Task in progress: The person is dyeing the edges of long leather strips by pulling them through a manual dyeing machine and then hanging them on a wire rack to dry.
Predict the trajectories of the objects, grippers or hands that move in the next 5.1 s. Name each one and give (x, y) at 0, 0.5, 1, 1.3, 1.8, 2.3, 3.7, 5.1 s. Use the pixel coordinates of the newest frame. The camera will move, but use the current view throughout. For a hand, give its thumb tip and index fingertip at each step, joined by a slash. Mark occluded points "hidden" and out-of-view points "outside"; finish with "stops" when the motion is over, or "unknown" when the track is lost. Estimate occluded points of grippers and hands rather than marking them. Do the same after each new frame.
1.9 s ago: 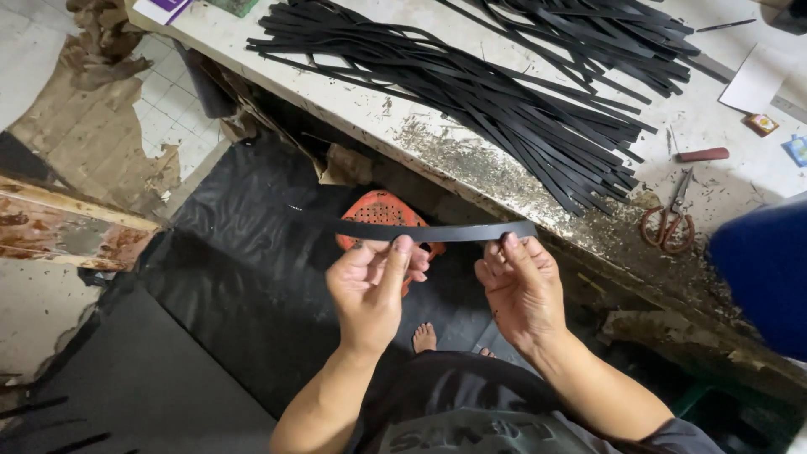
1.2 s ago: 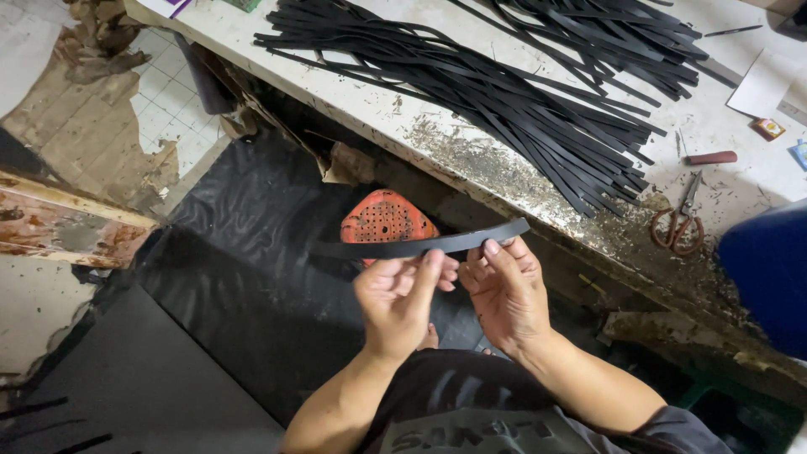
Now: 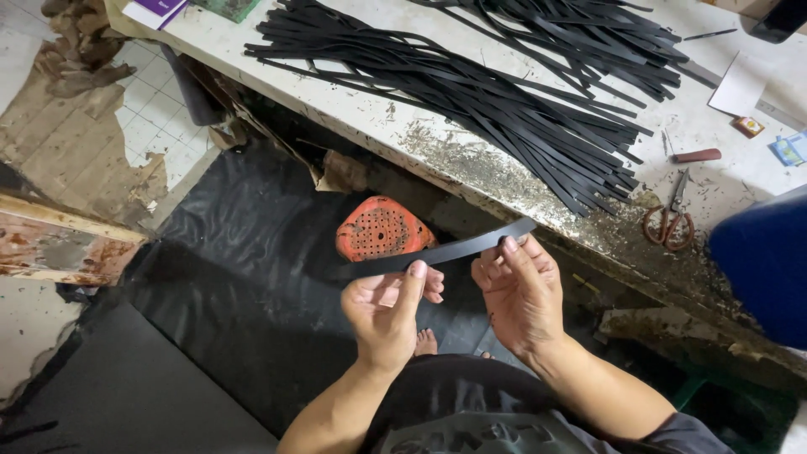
long black leather strip: (431, 255) (430, 256) (415, 252) (405, 249) (384, 249) (375, 248) (418, 203) (272, 117)
left hand: (430, 266)/(432, 278) (434, 266)/(433, 277) (400, 268)/(408, 293) (404, 262)/(420, 266) (370, 271)/(367, 278) (348, 268)/(368, 295) (315, 277)/(332, 288) (247, 129)/(253, 144)
right hand: (504, 241)/(499, 248) (490, 245)/(487, 253) (484, 235)/(485, 253) (460, 240)/(461, 256) (439, 228)/(439, 241) (436, 225)/(437, 232) (521, 161)/(538, 159) (362, 76)/(375, 76)

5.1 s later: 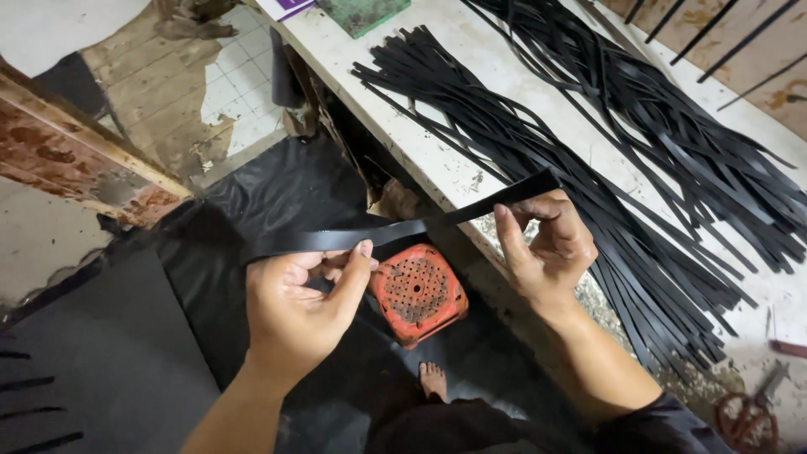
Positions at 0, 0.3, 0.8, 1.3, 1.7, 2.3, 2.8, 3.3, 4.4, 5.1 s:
long black leather strip: (393, 232) (390, 187) (401, 110) (419, 51) outside hidden hidden hidden hidden hidden
left hand: (367, 250)/(367, 264) (363, 198)/(351, 226) (356, 110)/(352, 133) (356, 57)/(360, 65) outside outside outside unknown
right hand: (501, 208)/(518, 216) (499, 173)/(516, 176) (526, 105)/(546, 110) (538, 32)/(558, 36) outside unknown

